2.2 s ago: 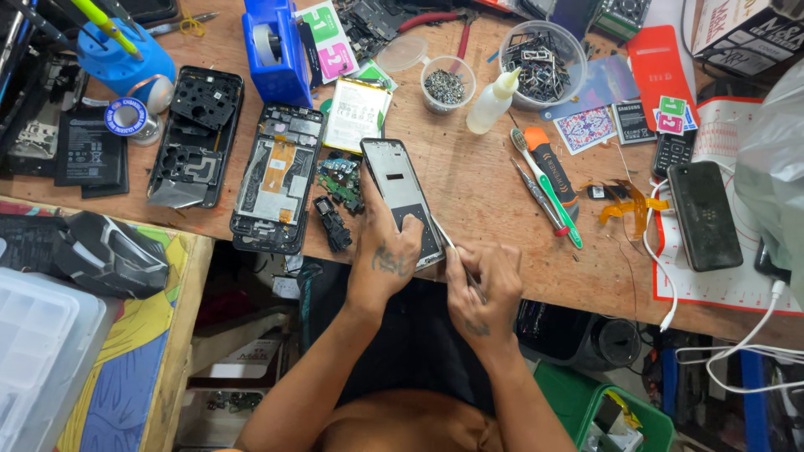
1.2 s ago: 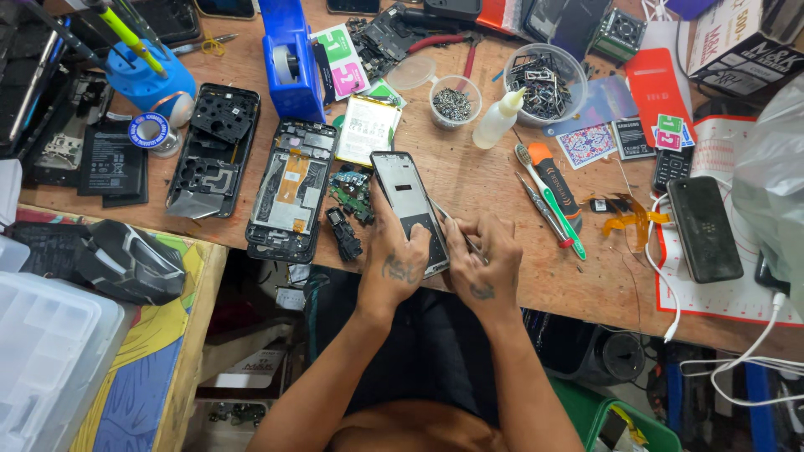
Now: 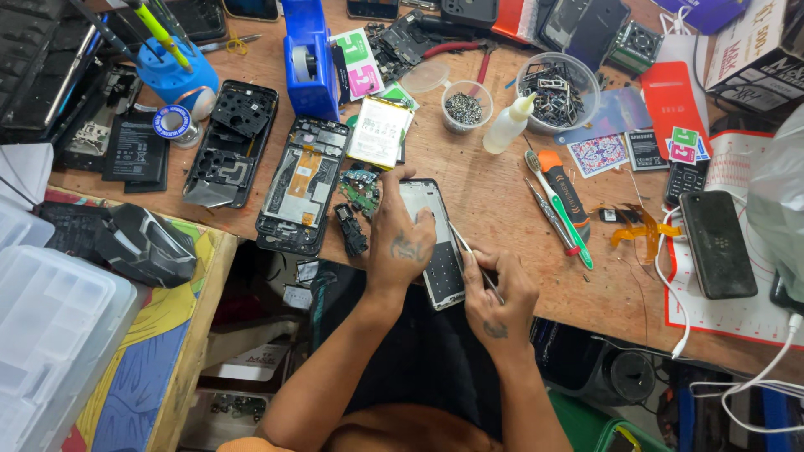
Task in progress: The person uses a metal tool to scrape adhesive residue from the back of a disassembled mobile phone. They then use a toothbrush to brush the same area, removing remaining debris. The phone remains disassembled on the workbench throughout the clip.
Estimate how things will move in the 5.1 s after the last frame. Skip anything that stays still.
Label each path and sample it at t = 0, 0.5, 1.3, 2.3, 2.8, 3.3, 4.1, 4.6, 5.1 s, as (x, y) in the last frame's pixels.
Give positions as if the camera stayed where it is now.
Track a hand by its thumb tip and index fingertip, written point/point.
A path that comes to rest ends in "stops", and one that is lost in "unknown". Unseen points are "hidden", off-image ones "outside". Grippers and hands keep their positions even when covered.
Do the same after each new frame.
thin metal scraping tool: (476, 262) (472, 250) (477, 259) (467, 244) (472, 254) (471, 259) (483, 274) (468, 256) (475, 270)
right hand: (468, 257)/(477, 263) (470, 248)/(476, 254) (464, 251)/(473, 250) (460, 241)/(462, 224) (463, 248)/(466, 239) (463, 255)/(465, 240) (469, 266)/(481, 264) (460, 251)/(466, 251) (467, 265)/(477, 264)

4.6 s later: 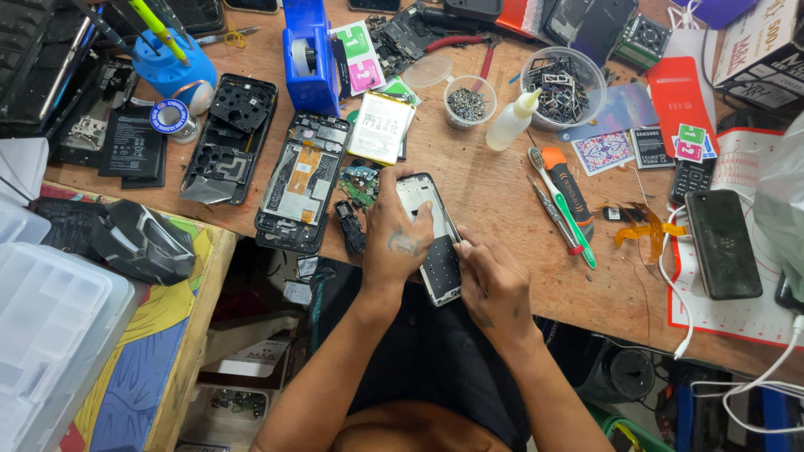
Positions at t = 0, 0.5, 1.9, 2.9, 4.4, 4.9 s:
thin metal scraping tool: (467, 254) (474, 268) (480, 272) (465, 264) stops
right hand: (460, 249)/(465, 249) (466, 263)/(477, 263) (462, 260)/(467, 243) (451, 255)/(448, 238) stops

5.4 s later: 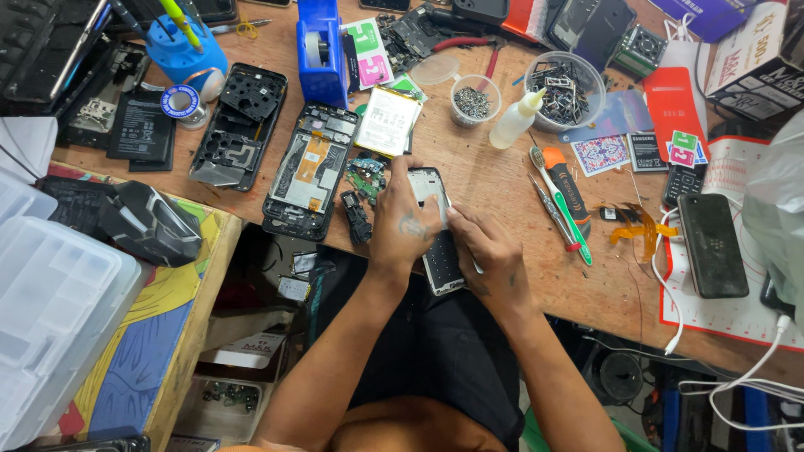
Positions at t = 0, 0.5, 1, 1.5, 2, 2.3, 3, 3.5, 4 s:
thin metal scraping tool: (466, 240) (469, 251) (478, 263) (466, 230) (467, 234) (465, 216) (484, 246) (476, 250) (477, 248)
right hand: (458, 233)/(451, 210) (456, 239)/(455, 223) (461, 249)/(462, 232) (454, 222)/(452, 206) (458, 229)/(454, 209) (453, 209)/(453, 190) (467, 234)/(471, 217) (459, 233)/(461, 216) (463, 236)/(465, 220)

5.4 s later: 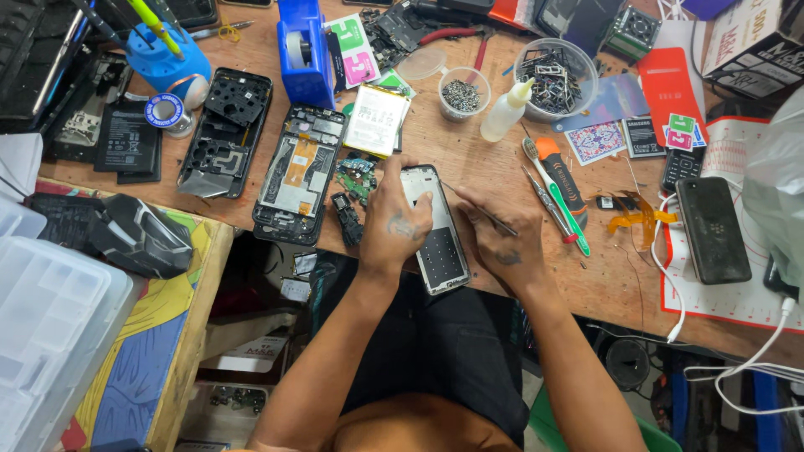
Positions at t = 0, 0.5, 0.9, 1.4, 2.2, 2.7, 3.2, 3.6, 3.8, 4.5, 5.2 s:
silver and black phone frame: (436, 230) (434, 228) (434, 227) (432, 227) (433, 228) (431, 227) (432, 229) (432, 228) (430, 228) (429, 229) (442, 250)
thin metal scraping tool: (480, 210) (478, 225) (477, 218) (479, 223) (464, 230) (464, 224) (457, 212) (460, 221) (460, 222) (492, 218) (510, 186)
left hand: (427, 195)/(412, 162) (426, 191)/(411, 160) (423, 190)/(409, 157) (425, 192)/(410, 160) (424, 192)/(408, 158) (425, 190)/(406, 156) (426, 194)/(414, 161) (425, 192)/(411, 159) (424, 192)/(409, 162) (426, 193)/(410, 160) (458, 222)/(456, 159)
right hand: (462, 205)/(459, 187) (460, 216)/(459, 197) (458, 208)/(458, 192) (458, 213)/(459, 196) (456, 228)/(447, 204) (456, 219)/(445, 196) (455, 219)/(441, 192) (456, 222)/(445, 199) (456, 221)/(446, 199) (477, 210)/(469, 188) (483, 186)/(477, 204)

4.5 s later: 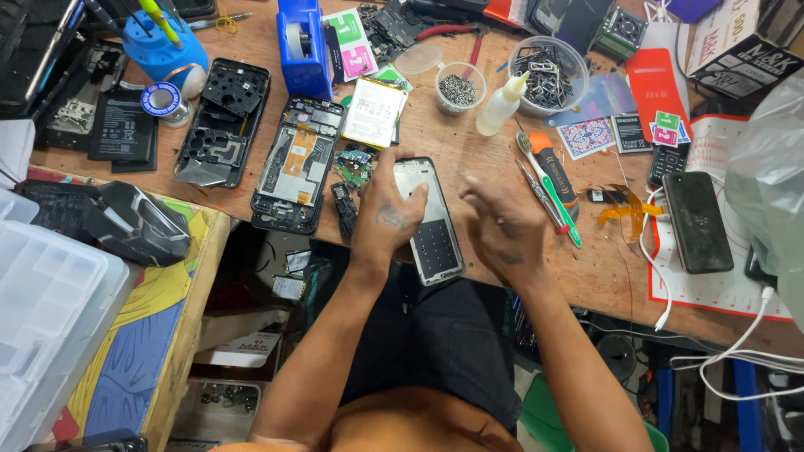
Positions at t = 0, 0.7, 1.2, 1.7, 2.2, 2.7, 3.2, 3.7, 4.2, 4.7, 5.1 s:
silver and black phone frame: (427, 220) (441, 239) (447, 251) (404, 206) (438, 211) (418, 191) (397, 192) (420, 209) (433, 231) (441, 239) (438, 238)
thin metal scraping tool: (490, 207) (507, 176) (512, 180) (532, 189) (468, 262) (461, 254) (449, 251) (514, 239) (502, 273) (480, 260) (478, 256)
left hand: (424, 183)/(409, 151) (458, 210)/(457, 148) (446, 200)/(431, 146) (426, 209)/(419, 169) (417, 192)/(448, 205) (402, 195)/(428, 201) (382, 192)/(417, 197) (446, 215)/(440, 188) (446, 231)/(441, 188) (449, 241)/(453, 204) (445, 238)/(448, 205)
right hand: (475, 200)/(467, 178) (480, 176)/(474, 194) (489, 195)/(484, 202) (525, 201)/(506, 199) (471, 259)/(462, 272) (492, 282)/(481, 261) (469, 295)/(459, 312) (503, 275)/(490, 278) (478, 250)/(494, 259) (460, 241)/(474, 249) (459, 240)/(471, 245)

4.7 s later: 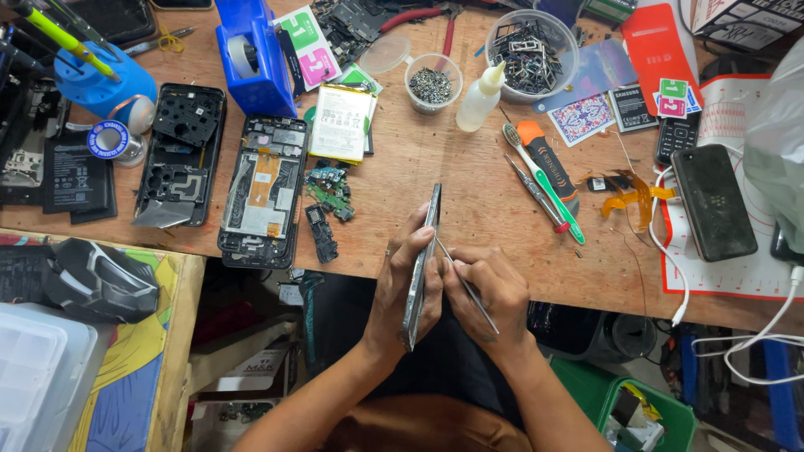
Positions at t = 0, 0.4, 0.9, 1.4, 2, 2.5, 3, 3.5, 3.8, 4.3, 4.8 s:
silver and black phone frame: (422, 266) (419, 266) (404, 260) (373, 241) (380, 239) (382, 240) (379, 249) (378, 254) (380, 251) (377, 252) (390, 223)
thin metal scraping tool: (467, 284) (464, 280) (460, 280) (458, 258) (501, 196) (497, 216) stops
green and white toothbrush: (544, 182) (544, 182) (544, 182) (544, 182) (544, 182) (534, 189) (555, 178) (450, 243) (485, 277) (498, 305) (482, 296)
left hand: (432, 265)/(430, 229) (428, 262)/(423, 231) (422, 262)/(409, 224) (403, 241)/(391, 219) (405, 239)/(401, 218) (400, 246)/(393, 203) (401, 256)/(384, 204) (407, 252)/(405, 224) (401, 258)/(390, 222) (405, 255)/(407, 247) (404, 236)/(403, 238)
right hand: (446, 261)/(461, 270) (445, 261)/(457, 265) (445, 255)/(455, 263) (444, 240)/(456, 246) (516, 221)/(523, 213) (548, 190)/(559, 178) (557, 181)/(570, 182) (453, 260)/(440, 224) (492, 306)/(471, 265) (514, 320)/(491, 286) (485, 314)/(470, 277)

